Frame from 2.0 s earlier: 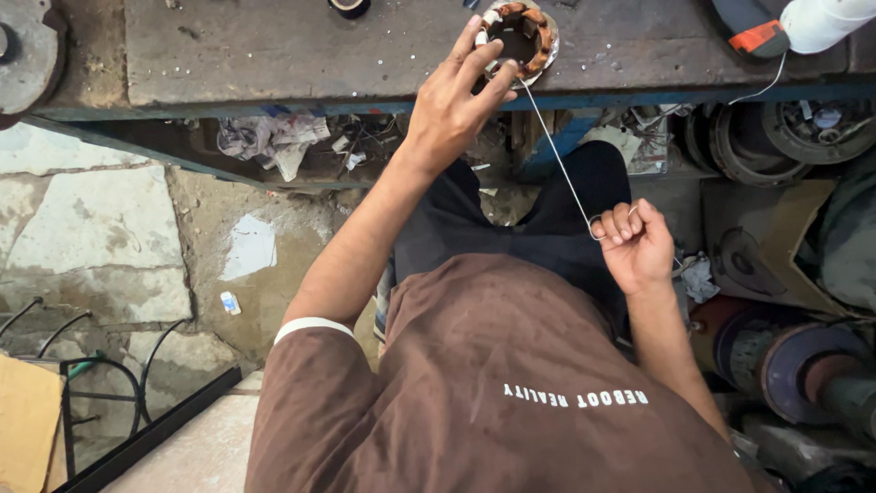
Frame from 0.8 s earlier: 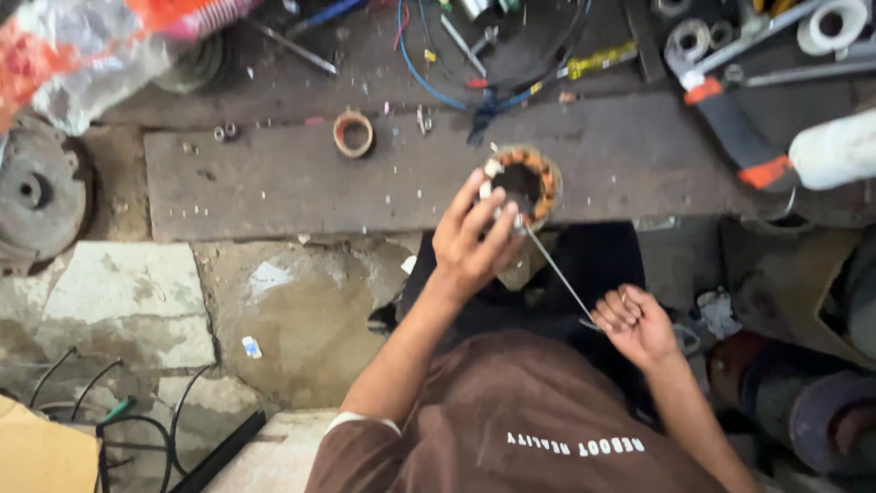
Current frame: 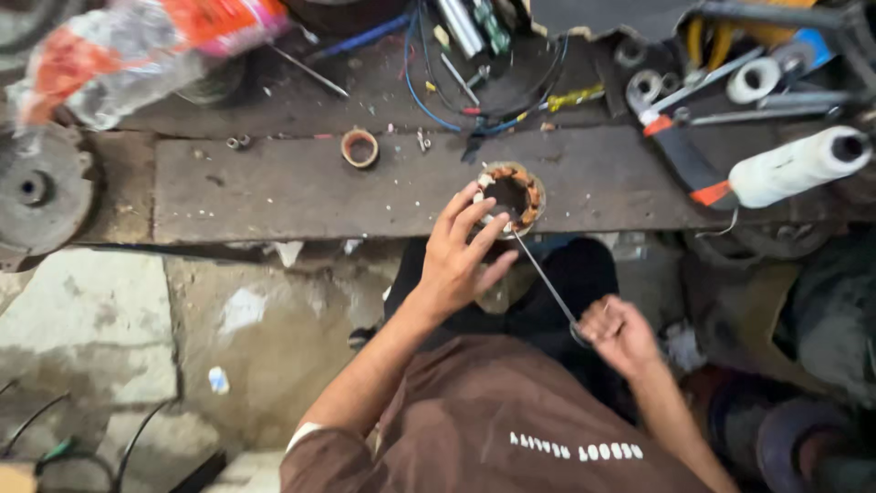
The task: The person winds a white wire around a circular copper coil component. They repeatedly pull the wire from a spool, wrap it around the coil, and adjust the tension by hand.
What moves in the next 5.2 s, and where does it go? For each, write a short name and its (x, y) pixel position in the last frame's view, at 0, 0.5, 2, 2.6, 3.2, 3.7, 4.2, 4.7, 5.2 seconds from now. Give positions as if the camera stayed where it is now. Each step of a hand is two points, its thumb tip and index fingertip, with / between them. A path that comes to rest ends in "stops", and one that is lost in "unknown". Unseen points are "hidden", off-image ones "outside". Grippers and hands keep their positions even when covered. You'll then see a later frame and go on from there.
white binding string: (545, 279) (541, 285) (542, 284) (545, 291) (536, 325) (530, 321) (501, 302) (490, 289) (525, 306)
circular copper coil stator: (508, 199) (497, 237) stops
left hand: (508, 258)/(503, 225) (501, 255)/(505, 239) (506, 289)/(515, 269) (518, 288)/(523, 280) (502, 324)/(497, 322) (513, 324)/(511, 320) (547, 359)/(552, 339) (422, 266)/(426, 270) (508, 307)/(506, 315)
right hand: (612, 309)/(622, 334) (601, 334)/(612, 360) (581, 321)/(593, 349) (603, 328)/(608, 355) (607, 343)/(603, 354) (568, 336)/(564, 338) (564, 334)/(557, 344) (606, 335)/(600, 338) (563, 320)/(565, 320)

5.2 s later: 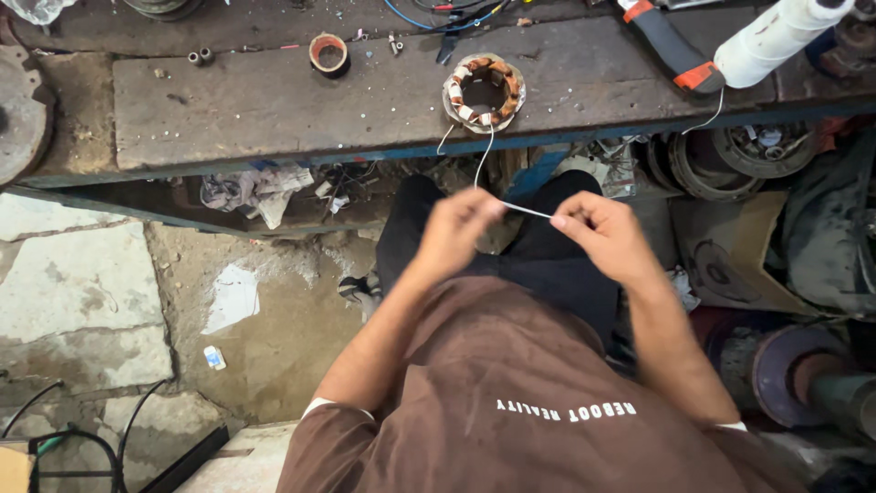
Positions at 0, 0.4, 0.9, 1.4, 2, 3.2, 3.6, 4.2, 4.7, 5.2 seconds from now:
white binding string: (517, 208) (473, 192) (501, 226) (460, 182) (447, 157) (500, 194) (503, 186) (458, 162) (442, 161) (420, 160)
left hand: (500, 205)/(498, 218) (378, 145)/(389, 155) (505, 213)/(499, 229) (456, 194)/(442, 207) (440, 192)/(436, 199) (497, 159)/(506, 159) (497, 144)/(500, 147) (399, 168)/(398, 182) (398, 169)/(399, 182) (375, 180)/(356, 170)
right hand: (556, 221)/(558, 224) (629, 222)/(625, 224) (549, 227)/(546, 230) (592, 120)/(584, 110) (520, 52)/(513, 44) (504, 117)/(503, 105) (522, 92)/(523, 76) (502, 61)/(499, 50) (480, 73)/(471, 60) (491, 62)/(480, 52)

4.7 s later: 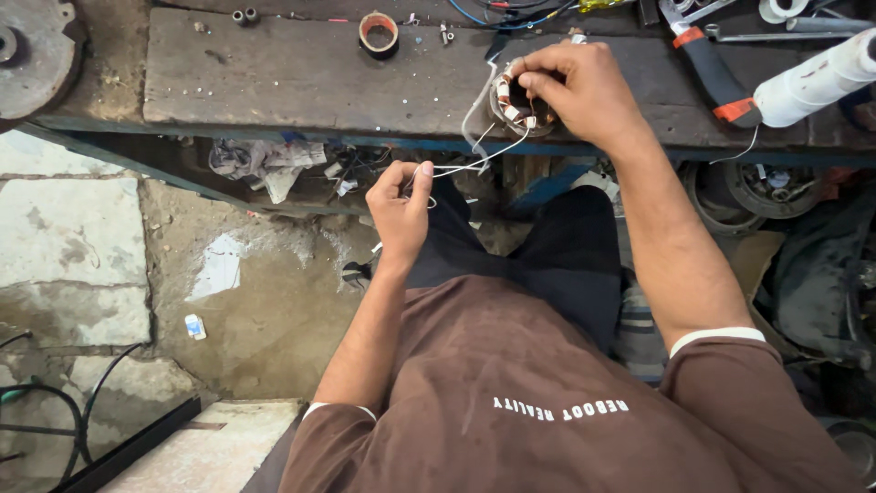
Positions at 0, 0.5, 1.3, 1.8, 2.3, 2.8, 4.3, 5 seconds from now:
white binding string: (472, 162) (452, 157) (467, 162) (471, 165) (466, 175) (441, 184) (458, 170) (612, 203)
left hand: (427, 164)/(425, 177) (403, 172)/(386, 159) (458, 104)/(454, 86) (491, 78)/(493, 67) (499, 82)/(501, 75) (469, 43)/(462, 41) (564, 64)/outside (731, 103)/outside
right hand: (524, 79)/(516, 65) (536, 70)/(527, 59) (527, 98)/(525, 78) (534, 112)/(552, 117) (521, 127)/(545, 135) (530, 122)/(545, 131) (627, 201)/(621, 207) (763, 268)/(772, 266)

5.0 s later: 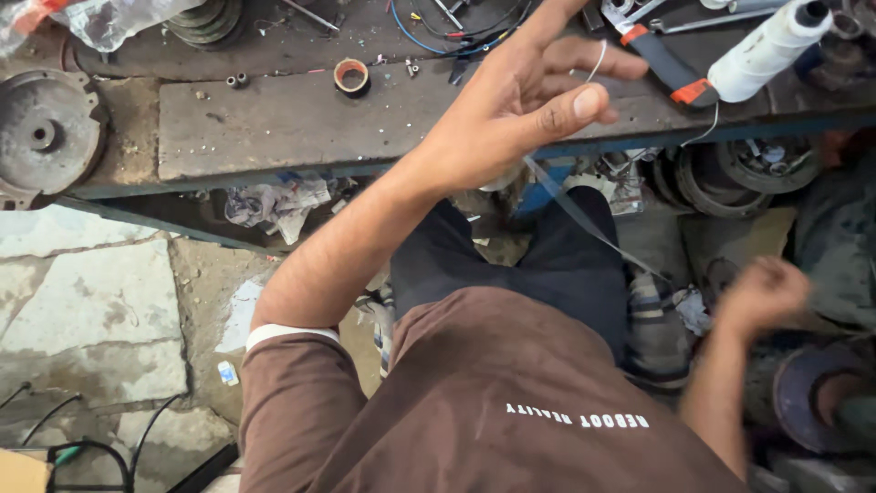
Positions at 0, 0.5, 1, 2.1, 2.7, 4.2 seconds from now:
white binding string: (575, 208) (555, 170) (589, 197) (598, 242) (567, 228) (504, 195)
left hand: (592, 102)/outside (644, 66)/(645, 38) (498, 51)/(504, 62) (488, 147)/(484, 140) (485, 144)/(484, 127) (490, 165)/(485, 139)
right hand: (756, 255)/(764, 251) (571, 193)/(564, 195) (715, 276)/(706, 277) (763, 324)/(745, 329) (685, 268)/(699, 265) (542, 209)/(541, 246)

